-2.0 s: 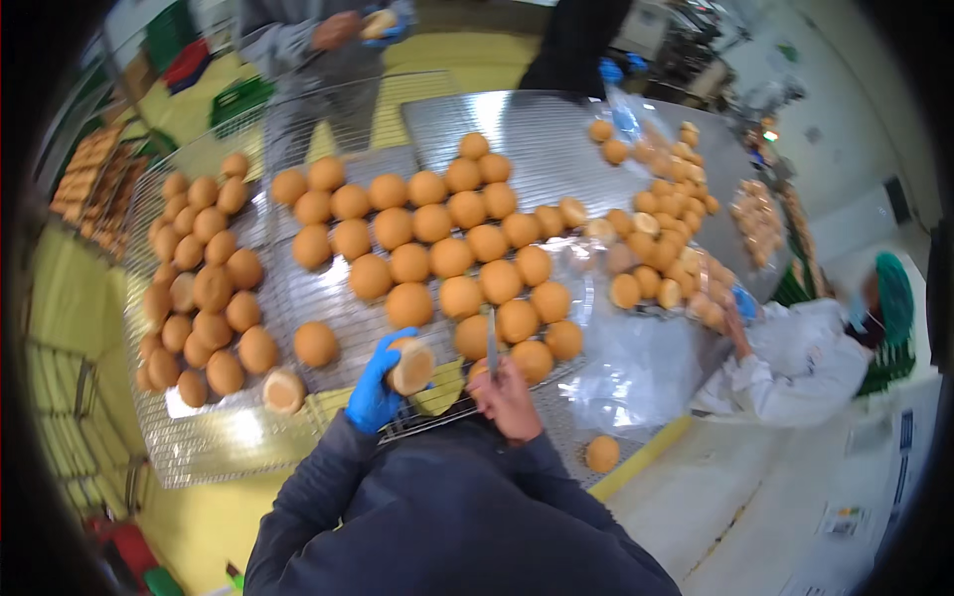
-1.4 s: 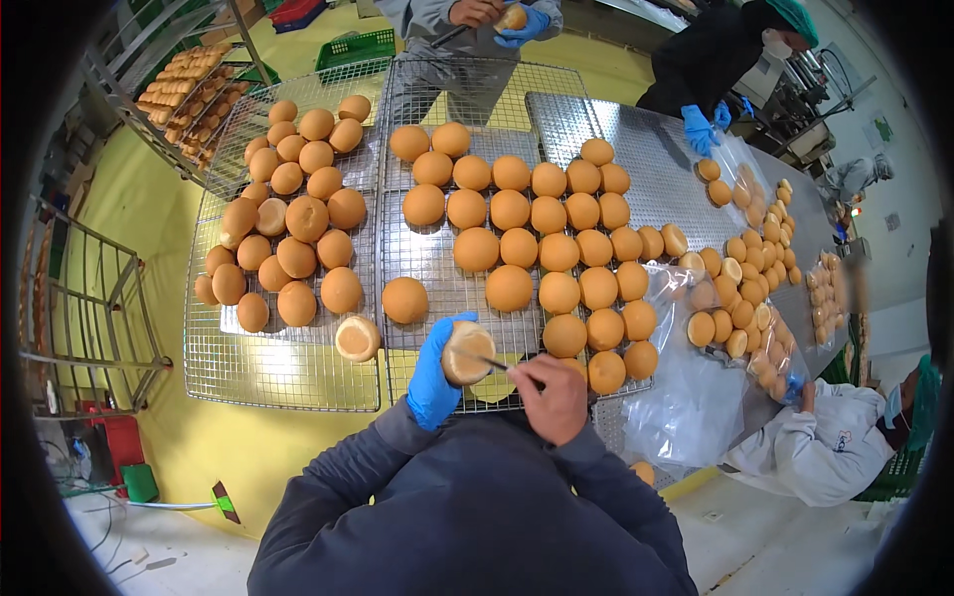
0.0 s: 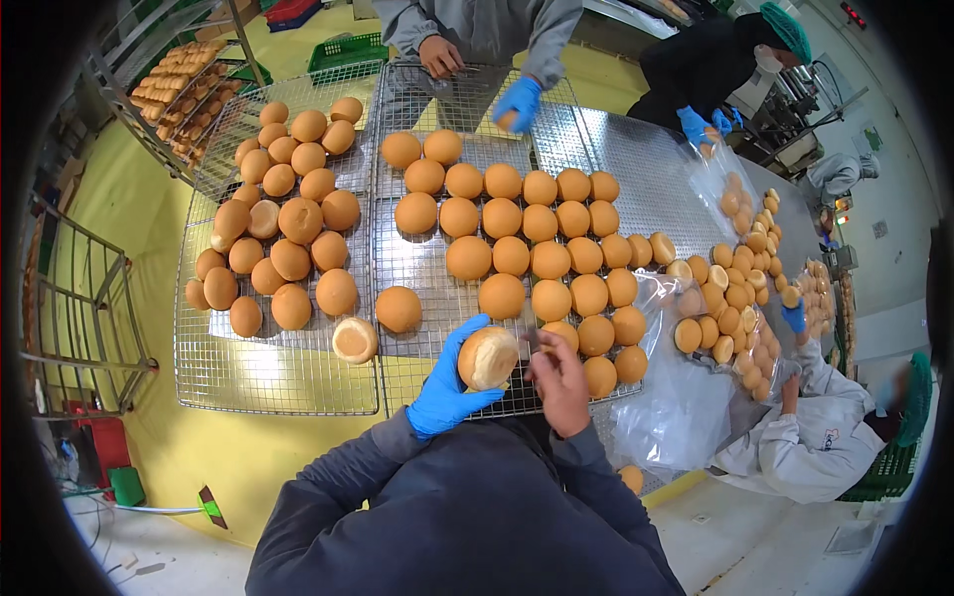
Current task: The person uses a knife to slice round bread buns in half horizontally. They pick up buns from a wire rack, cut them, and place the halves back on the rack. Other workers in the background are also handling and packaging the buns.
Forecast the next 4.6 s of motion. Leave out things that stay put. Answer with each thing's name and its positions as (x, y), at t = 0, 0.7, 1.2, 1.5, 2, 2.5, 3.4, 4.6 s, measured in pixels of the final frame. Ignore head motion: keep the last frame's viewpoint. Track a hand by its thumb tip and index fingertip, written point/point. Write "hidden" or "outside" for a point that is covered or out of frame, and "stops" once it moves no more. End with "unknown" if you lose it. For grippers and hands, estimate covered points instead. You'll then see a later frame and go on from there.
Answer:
knife with black handle: (534, 346) (558, 378) (569, 395) (572, 364) (514, 383) (514, 388) (534, 393) (578, 361)
round golden bun: (487, 358) (532, 379) hidden hidden hidden hidden hidden hidden
round golden bun: (501, 295) (501, 295) (507, 322) (488, 338) (473, 360) (465, 354) (508, 383) hidden
round golden bun: (552, 299) (552, 299) (552, 299) (552, 299) (552, 299) (552, 299) (552, 299) (492, 340)
left hand: (503, 395)/(482, 319) (500, 413)/(533, 367) (508, 345)/(520, 302) (472, 317)/(497, 311) (447, 331)/(474, 322) (444, 328)/(468, 320) (500, 379)/(498, 352) (473, 313)/(503, 307)
right hand: (537, 355)/(533, 340) (536, 381)/(537, 385) (545, 400)/(547, 385) (572, 382)/(562, 380) (522, 386)/(526, 387) (531, 395)/(533, 395) (515, 391)/(513, 394) (581, 374)/(575, 371)

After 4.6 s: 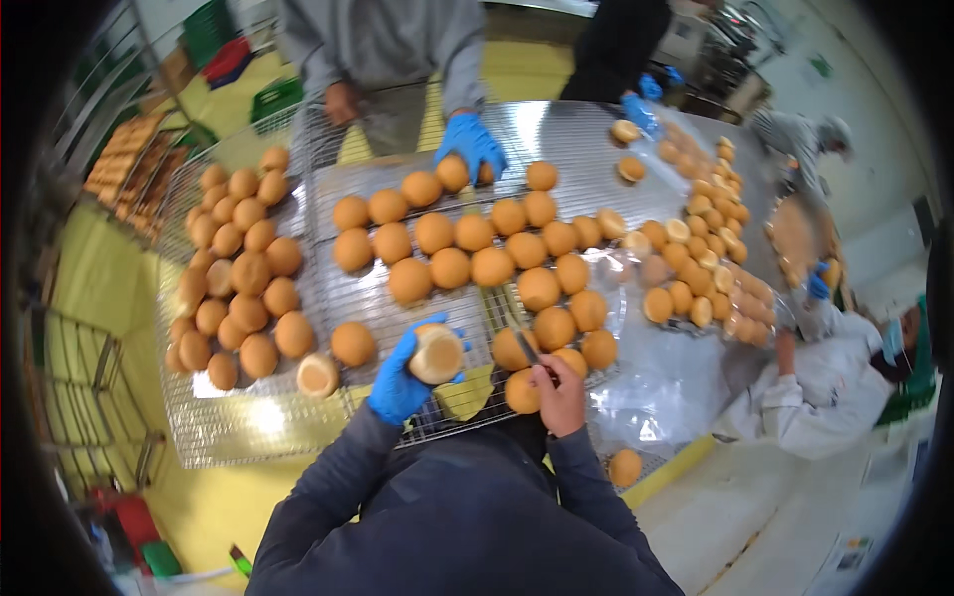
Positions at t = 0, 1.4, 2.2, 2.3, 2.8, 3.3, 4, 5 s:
knife with black handle: (532, 355) (522, 371) (510, 384) (507, 392) (472, 382) (581, 365) (502, 367) (460, 373)
round golden bun: (435, 353) (421, 364) (422, 364) (424, 370) (430, 378) (586, 316) hidden hidden
round golden bun: (353, 343) (353, 343) (353, 343) (353, 343) (353, 343) (353, 343) (397, 360) (396, 370)
left hand: (408, 332)/(441, 319) (424, 383)/(432, 331) (394, 343)/(438, 343) (394, 344)/(441, 348) (400, 350)/(445, 355) (409, 351)/(393, 323) (399, 344)/(393, 326) (364, 347)/(399, 331)
right hand: (537, 367)/(533, 366) (519, 381)/(519, 378) (516, 386)/(513, 383) (510, 390)/(508, 387) (488, 376)/(491, 377) (604, 319)/(584, 323) (499, 380)/(490, 373) (464, 368)/(472, 370)

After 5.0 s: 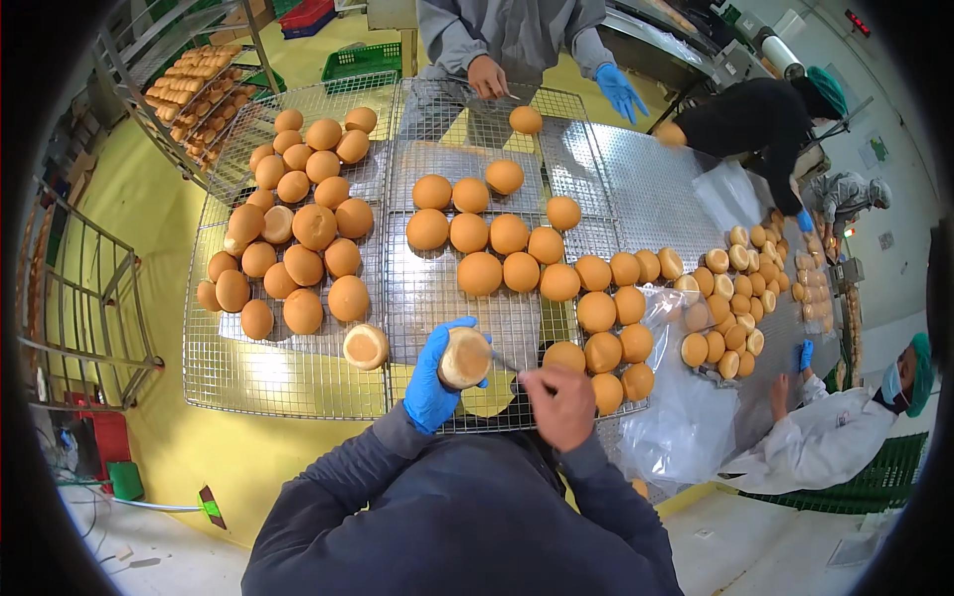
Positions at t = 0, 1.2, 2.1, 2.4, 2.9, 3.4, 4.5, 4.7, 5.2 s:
knife with black handle: (525, 374) (688, 384) (520, 390) (520, 383) (537, 381) (550, 377) (674, 395) (624, 404) (526, 393)
round golden bun: (465, 358) (753, 304) hidden hidden hidden hidden hidden hidden hidden
round golden bun: (563, 361) (568, 361) (472, 360) (472, 365) (480, 373) (483, 374) (733, 300) hidden hidden
round golden bun: (567, 403) (567, 403) (567, 403) (567, 403) (567, 403) (567, 403) (572, 406) (556, 399) (491, 366)
left hand: (434, 327)/(470, 319) (542, 378)/(576, 357) (448, 330)/(484, 326) (448, 340)/(479, 333) (476, 369)/(486, 344) (492, 395)/(481, 342) (563, 427)/(587, 397) (555, 419)/(574, 387) (471, 340)/(497, 336)
right hand: (531, 371)/(535, 374) (697, 357)/(686, 347) (537, 388)/(538, 389) (531, 382)/(534, 383) (546, 383)/(548, 384) (551, 389)/(552, 392) (663, 382)/(660, 368) (608, 399)/(613, 386) (540, 388)/(537, 390)

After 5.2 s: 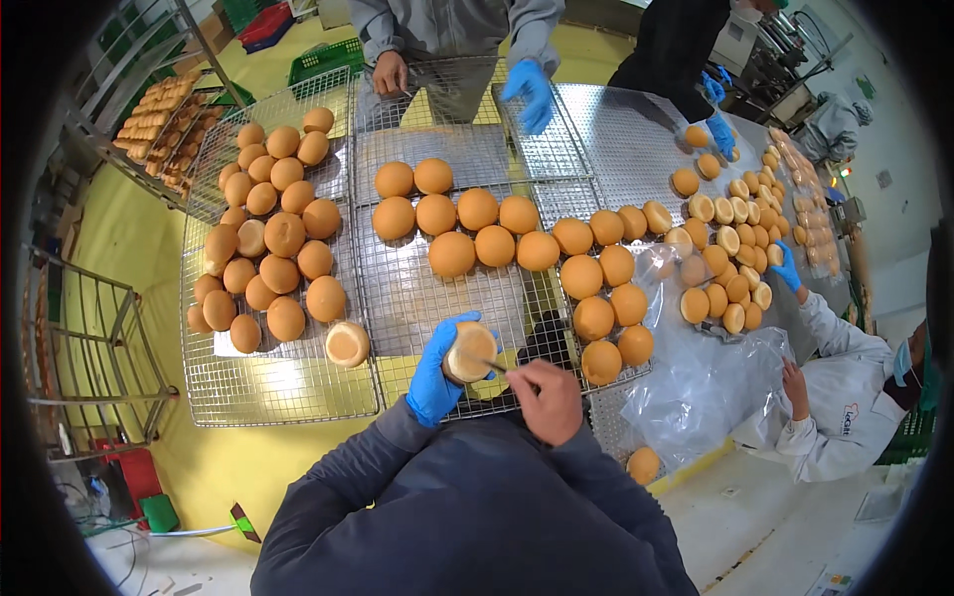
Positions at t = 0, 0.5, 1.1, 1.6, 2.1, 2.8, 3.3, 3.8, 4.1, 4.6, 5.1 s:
knife with black handle: (510, 374) (513, 363) (523, 358) (531, 372) (648, 357) (553, 396) (530, 371) (529, 365) (537, 386) (523, 366) (632, 359)
round golden bun: (470, 350) (459, 356) (474, 371) (494, 366) (655, 285) hidden hidden hidden hidden hidden hidden
round golden bun: (601, 362) (601, 362) (601, 362) (601, 362) (601, 362) (522, 366) (473, 350) (463, 349) (464, 349) (470, 370) (630, 309)
left hand: (446, 326)/(475, 317) (436, 334)/(466, 322) (454, 344)/(490, 340) (483, 356)/(491, 333) (523, 359)/(532, 332) (525, 397)/(545, 353) (450, 324)/(481, 321) (431, 321)/(471, 316) (435, 317)/(483, 321) (456, 335)/(486, 343) (497, 375)/(502, 359)
right hand: (524, 368)/(521, 370) (523, 363)/(528, 363) (526, 365)/(534, 368) (509, 366)/(510, 358) (666, 317)/(650, 321) (549, 388)/(553, 379) (538, 380)/(535, 379) (538, 374)/(539, 374) (549, 381)/(552, 382) (528, 371)/(533, 368) (650, 331)/(636, 330)

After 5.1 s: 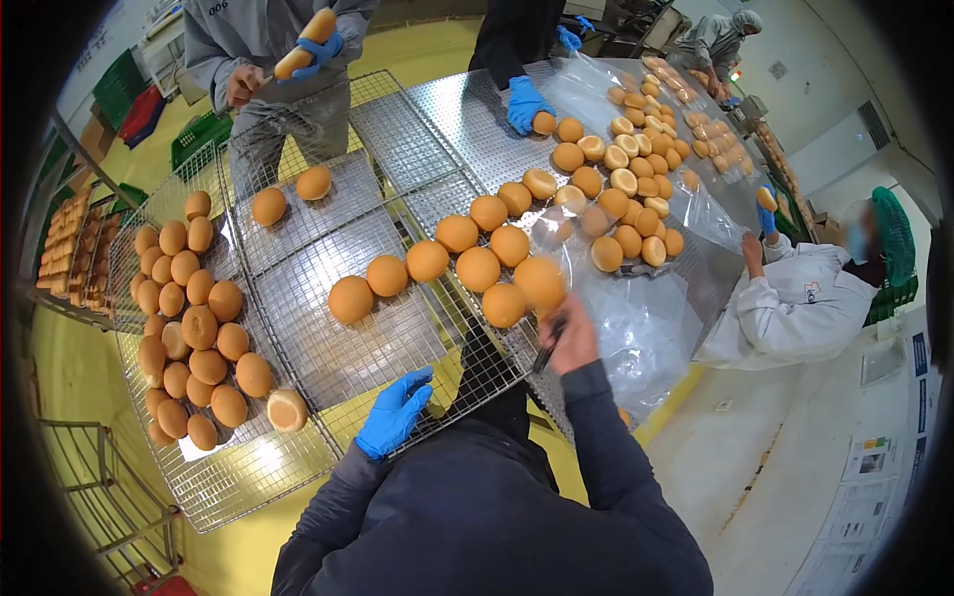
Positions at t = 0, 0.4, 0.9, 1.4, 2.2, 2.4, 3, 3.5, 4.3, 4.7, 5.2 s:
knife with black handle: (555, 331) (492, 326) (469, 339) (429, 387) (462, 370) (453, 365) (464, 372) (568, 312) (455, 362) (418, 398) (443, 384)
round golden bun: (504, 304) (474, 334) (409, 377) (387, 383) (389, 391) (398, 395) (442, 382) hidden hidden hidden hidden
round golden bun: (555, 314) (555, 314) (555, 314) (555, 314) (555, 314) (555, 314) (555, 314) (550, 313) (370, 374) (381, 383) (386, 387)
left hand: (429, 391)/(430, 374) (451, 388)/(435, 347) (413, 371)/(417, 348) (357, 364)/(389, 348) (361, 361)/(408, 360) (375, 363)/(421, 366) (415, 383)/(416, 369) (430, 378)/(417, 353) (331, 365)/(363, 341) (336, 370)/(368, 351) (353, 368)/(395, 362)
right hand: (563, 299)/(549, 301) (481, 333)/(486, 316) (482, 358)/(476, 356) (450, 378)/(452, 378) (467, 379)/(475, 381) (463, 375)/(467, 376) (448, 366)/(451, 371) (545, 320)/(562, 310) (458, 372)/(453, 376) (434, 387)/(440, 387) (456, 367)/(461, 366)

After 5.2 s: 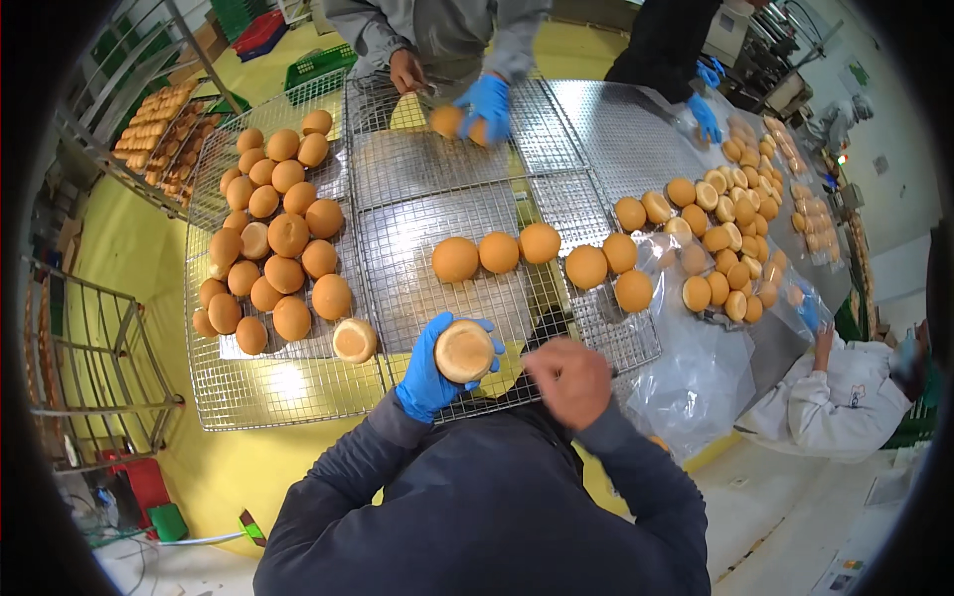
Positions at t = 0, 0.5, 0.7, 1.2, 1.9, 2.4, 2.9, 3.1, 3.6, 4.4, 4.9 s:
knife with black handle: (529, 362) (531, 366) (579, 375) (526, 369) (556, 417) (653, 572) (275, 523) outside (532, 576) (677, 295) (648, 253)
round golden bun: (464, 350) (506, 362) (563, 355) hidden hidden hidden hidden hidden hidden hidden hidden
round golden bun: (632, 291) (632, 291) (632, 291) (632, 291) (632, 291) (632, 291) (632, 291) (632, 291) (632, 291) (641, 292) (561, 308)
left hand: (444, 321)/(486, 328) (492, 347)/(504, 335) (509, 359)/(517, 348) (479, 335)/(483, 324) (463, 344)/(468, 333) (472, 346)/(476, 336) (461, 338)/(465, 327) (445, 343)/(448, 330) (464, 352)/(466, 338) (504, 339)/(503, 328) (518, 360)/(507, 313)
right hand: (547, 350)/(551, 351) (516, 367)/(519, 356) (589, 337)/(576, 338) (500, 389)/(503, 388) outside (498, 567)/(481, 573) (273, 557)/(262, 549) outside outside (647, 305)/(660, 292) (623, 262)/(638, 245)

